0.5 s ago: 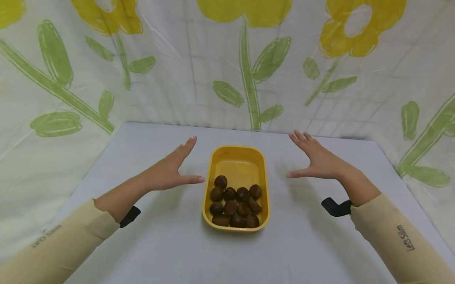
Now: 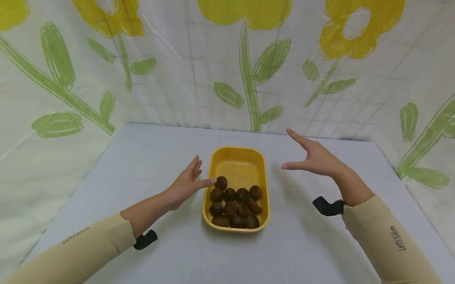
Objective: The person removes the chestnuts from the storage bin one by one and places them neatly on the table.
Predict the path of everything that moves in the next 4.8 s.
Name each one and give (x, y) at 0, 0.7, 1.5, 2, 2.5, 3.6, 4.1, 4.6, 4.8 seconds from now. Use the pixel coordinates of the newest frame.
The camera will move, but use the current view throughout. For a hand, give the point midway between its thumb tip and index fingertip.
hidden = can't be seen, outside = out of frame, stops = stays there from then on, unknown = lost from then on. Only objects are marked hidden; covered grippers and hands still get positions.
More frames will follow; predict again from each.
left hand: (204, 168) (208, 181) (209, 178) stops
right hand: (282, 147) (259, 138) (222, 143) (211, 164) (210, 178) (216, 184) stops

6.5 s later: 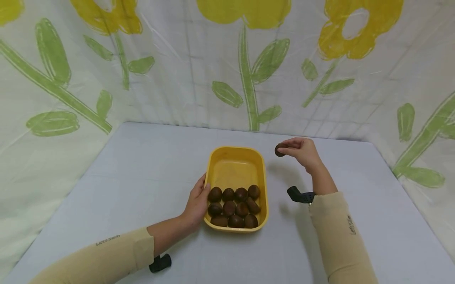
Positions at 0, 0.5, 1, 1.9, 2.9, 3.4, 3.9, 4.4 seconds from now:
brown chestnut: (280, 150) (281, 160) (279, 164) stops
right hand: (277, 147) (279, 157) (276, 162) (276, 159) (234, 147) (211, 166) (209, 184) (209, 197)

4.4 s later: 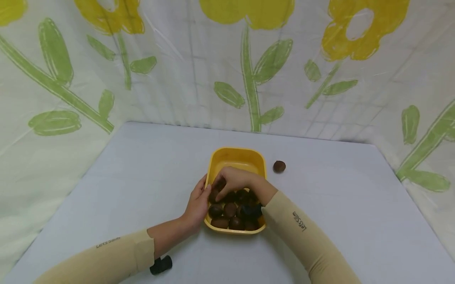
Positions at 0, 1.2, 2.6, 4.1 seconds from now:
brown chestnut: (215, 195) (239, 165) (282, 182) (282, 187)
right hand: (210, 198) (235, 167) (279, 182) (280, 175)

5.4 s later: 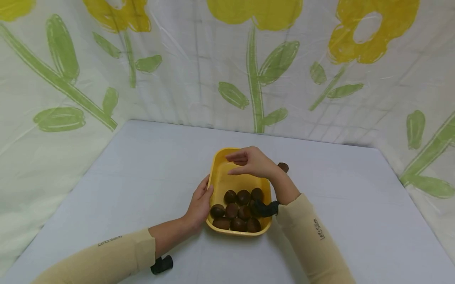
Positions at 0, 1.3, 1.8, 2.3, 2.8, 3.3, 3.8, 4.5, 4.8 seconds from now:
brown chestnut: (230, 196) (230, 195) (231, 185) (252, 182) (279, 191) (289, 208) (288, 216) stops
right hand: (224, 165) (224, 198) (223, 186) (245, 182) (273, 191) (283, 207) (281, 216) stops

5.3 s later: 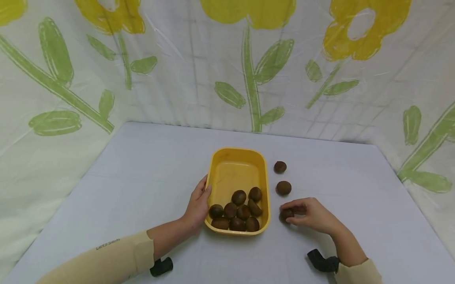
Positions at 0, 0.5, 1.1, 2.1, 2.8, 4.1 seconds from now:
brown chestnut: (239, 197) (239, 197) (239, 197) (239, 197) (239, 197) (256, 189)
right hand: (280, 216) (281, 211) (257, 177) (221, 178) (228, 193) (248, 191)

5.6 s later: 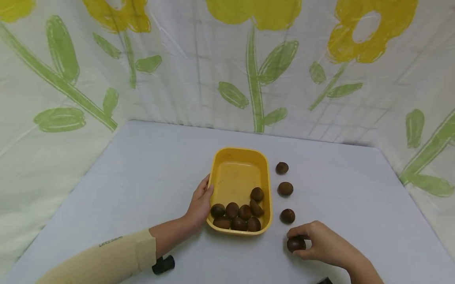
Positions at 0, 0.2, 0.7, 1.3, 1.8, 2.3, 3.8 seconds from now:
right hand: (286, 248) (286, 253) (285, 253) (286, 224) (272, 196) (249, 180) (213, 207)

